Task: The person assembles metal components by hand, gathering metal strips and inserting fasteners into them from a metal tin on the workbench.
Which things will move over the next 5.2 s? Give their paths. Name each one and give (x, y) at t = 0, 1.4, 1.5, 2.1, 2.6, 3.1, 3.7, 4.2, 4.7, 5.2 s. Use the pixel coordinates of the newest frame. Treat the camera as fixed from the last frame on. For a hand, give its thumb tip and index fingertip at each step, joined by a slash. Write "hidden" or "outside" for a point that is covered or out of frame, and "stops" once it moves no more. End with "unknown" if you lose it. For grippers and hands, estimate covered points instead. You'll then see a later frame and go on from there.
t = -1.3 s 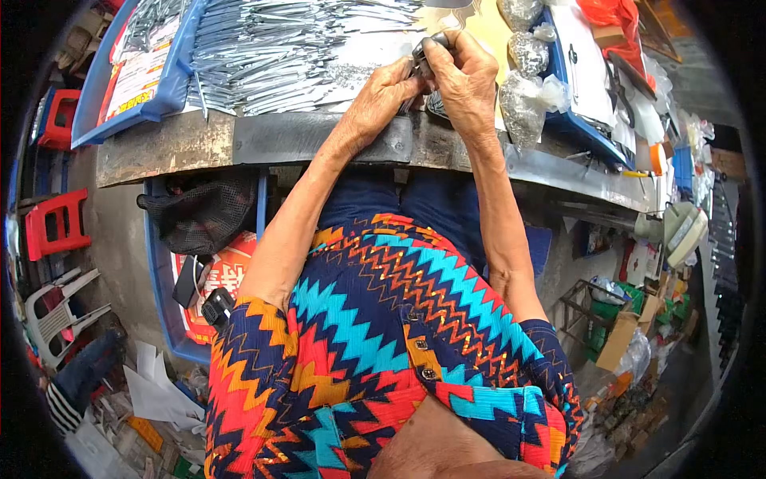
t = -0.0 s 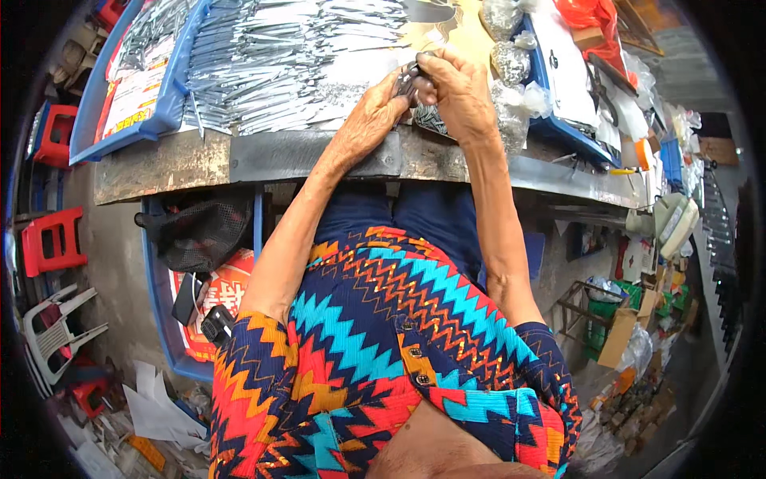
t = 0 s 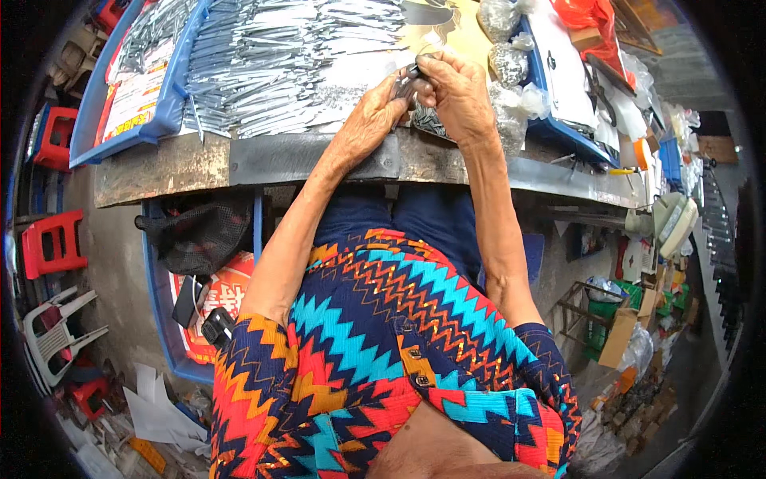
bundle of metal strips: (406, 84) (403, 88) (403, 88) (403, 88) (401, 90) (397, 92) (401, 98) (398, 102) (395, 107) (391, 103)
small bunch of metal strips: hidden hidden hidden hidden hidden hidden (390, 86) (380, 95) (375, 91) (371, 85)
left hand: (407, 101)/(418, 98) (411, 101)/(420, 88) (411, 101)/(419, 89) (413, 96)/(413, 90) (411, 92)/(409, 95) (406, 92)/(408, 94) (401, 96)/(412, 88) (396, 97)/(411, 84) (389, 96)/(399, 89) (382, 97)/(387, 82)
right hand: (424, 59)/(417, 65) (405, 69)/(415, 75) (406, 68)/(419, 70) (407, 68)/(417, 66) (402, 69)/(411, 67) (399, 72)/(408, 71) (437, 54)/(429, 55) (410, 96)/(417, 86) (403, 98)/(422, 79) (398, 103)/(420, 78)

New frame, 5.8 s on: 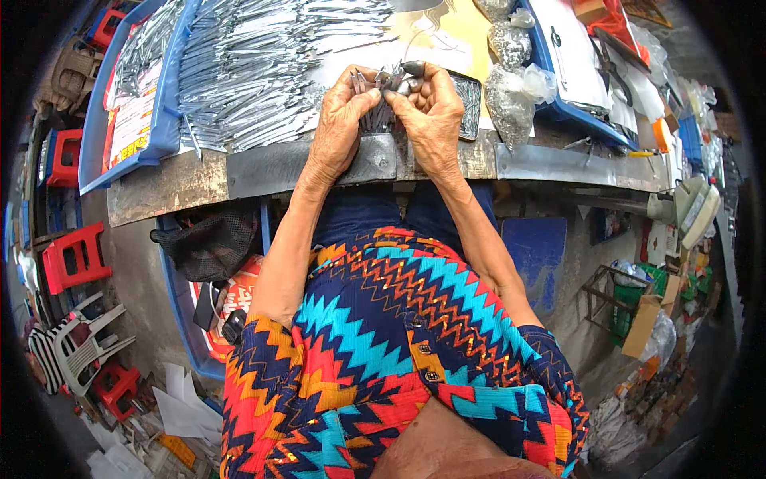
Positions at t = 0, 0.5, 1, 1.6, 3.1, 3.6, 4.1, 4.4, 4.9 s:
bundle of metal strips: (384, 98) (389, 95) (393, 93) (397, 93) (429, 98) (440, 101) (453, 103) (455, 96) (443, 66)
small bunch of metal strips: (360, 85) (363, 87) (362, 88) (369, 90) (357, 103) outside outside outside hidden
left hand: (377, 92)/(385, 81) (382, 94)/(386, 87) (383, 96)/(389, 91) (385, 96)/(388, 94) (361, 84)/(350, 69) outside outside outside (398, 74)/(393, 50)
right hand: (387, 97)/(406, 69) (390, 96)/(408, 71) (394, 99)/(409, 70) (393, 101)/(399, 77) (453, 87)/(453, 73) (468, 90)/(467, 80) (477, 94)/(476, 84) (479, 88)/(479, 81) (488, 67)/(487, 57)

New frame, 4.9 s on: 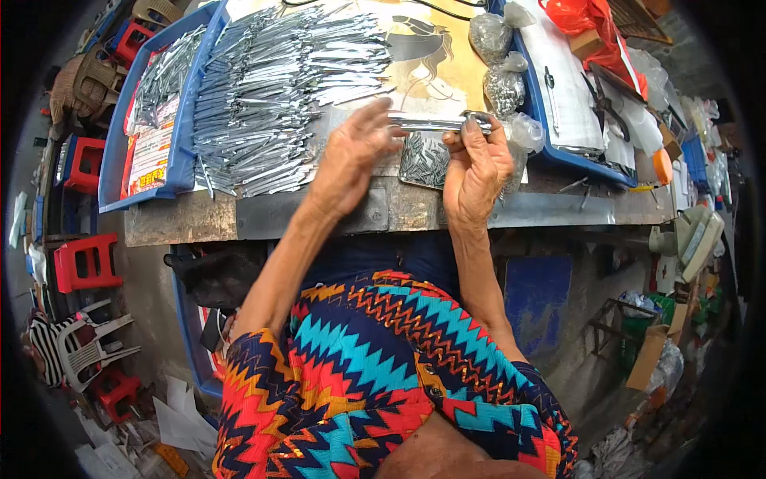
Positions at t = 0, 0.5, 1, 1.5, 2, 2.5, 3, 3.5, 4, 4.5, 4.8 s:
bundle of metal strips: (433, 122) (377, 122) (376, 148) (375, 135) (378, 138) (380, 138) (388, 142) (380, 140) (383, 139) (387, 142) (389, 141)
left hand: (390, 131)/(390, 104) (366, 109)/(381, 101) (387, 155)/(395, 152) (387, 141)/(392, 142) (394, 145)/(400, 133) (393, 146)/(401, 139) (399, 151)/(408, 145) (393, 147)/(398, 144) (399, 148)/(404, 142) stops
right hand: (474, 122)/(475, 111) (405, 141)/(407, 135) (456, 151)/(459, 144) (435, 156)/(438, 150) (433, 158)/(437, 148) (430, 159)/(432, 152) (423, 161)/(427, 155) (411, 165)/(417, 157) (403, 152)/(410, 152) (418, 120)/(416, 124) (413, 120)/(413, 125)

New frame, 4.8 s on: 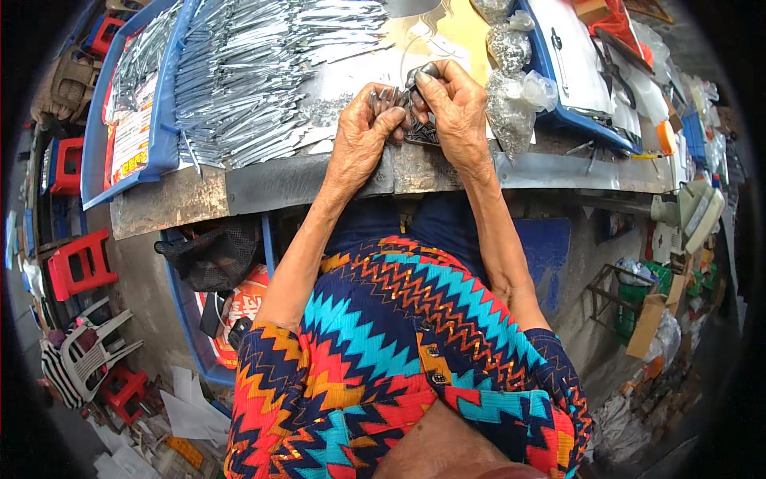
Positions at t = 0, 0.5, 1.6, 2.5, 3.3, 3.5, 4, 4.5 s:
right hand: (417, 76)/(417, 81) (415, 76)/(417, 84) (413, 85)/(416, 85) (431, 101)/(431, 92) (430, 107)/(437, 99) (431, 111)/(438, 102) (430, 118)/(439, 108) (420, 126)/(429, 115)

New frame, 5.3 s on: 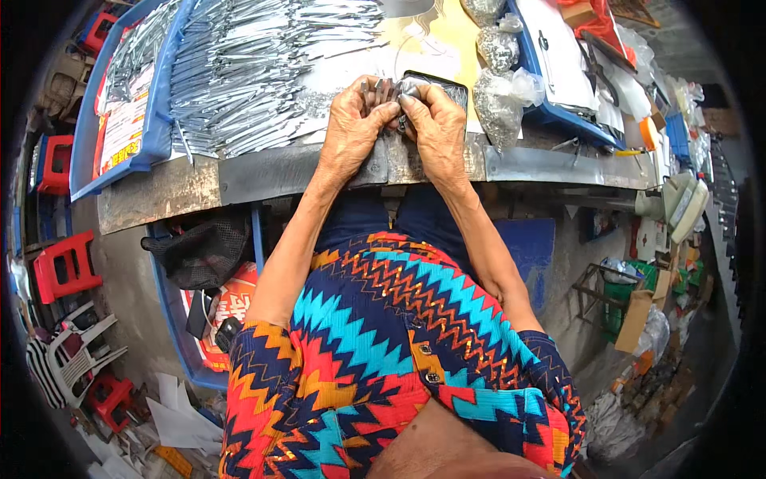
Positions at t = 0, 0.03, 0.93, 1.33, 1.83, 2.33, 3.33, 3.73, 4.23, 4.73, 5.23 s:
bundle of metal strips: (383, 92) (382, 92) (392, 97) (393, 97) (392, 97) (390, 98) (387, 94) (384, 94) (387, 90) (391, 98) (394, 104)
left hand: (397, 103)/(392, 95) (397, 103)/(393, 95) (400, 106)/(404, 106) (402, 106)/(406, 106) (402, 108)/(405, 105) (401, 109)/(404, 106) (396, 103)/(400, 95) (398, 104)/(399, 94) (395, 99)/(394, 93) (395, 98)/(396, 95) (395, 99)/(400, 99)
right hand: (402, 98)/(402, 106) (403, 98)/(403, 105) (407, 64)/(399, 71) (410, 62)/(403, 69) (410, 65)/(403, 71) (407, 67)/(407, 71) (429, 93)/(430, 90) (420, 96)/(429, 91) (423, 103)/(426, 92) (432, 97)/(439, 89) (424, 79)/(428, 78)

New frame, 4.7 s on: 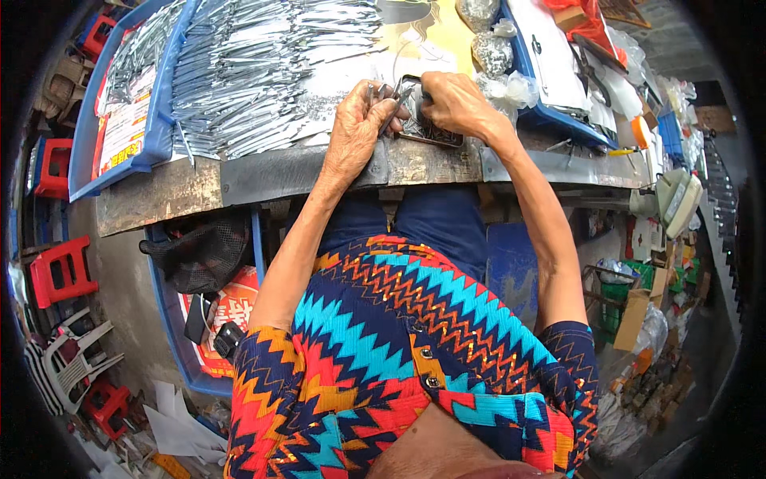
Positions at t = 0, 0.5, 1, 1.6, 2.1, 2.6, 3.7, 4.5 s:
right hand: (429, 100)/(436, 93) (422, 82)/(426, 82) (420, 83)/(418, 90) (407, 65)/(403, 71) (396, 73)/(391, 79) (392, 78)/(393, 76) (416, 95)/(415, 86) (421, 103)/(428, 94)

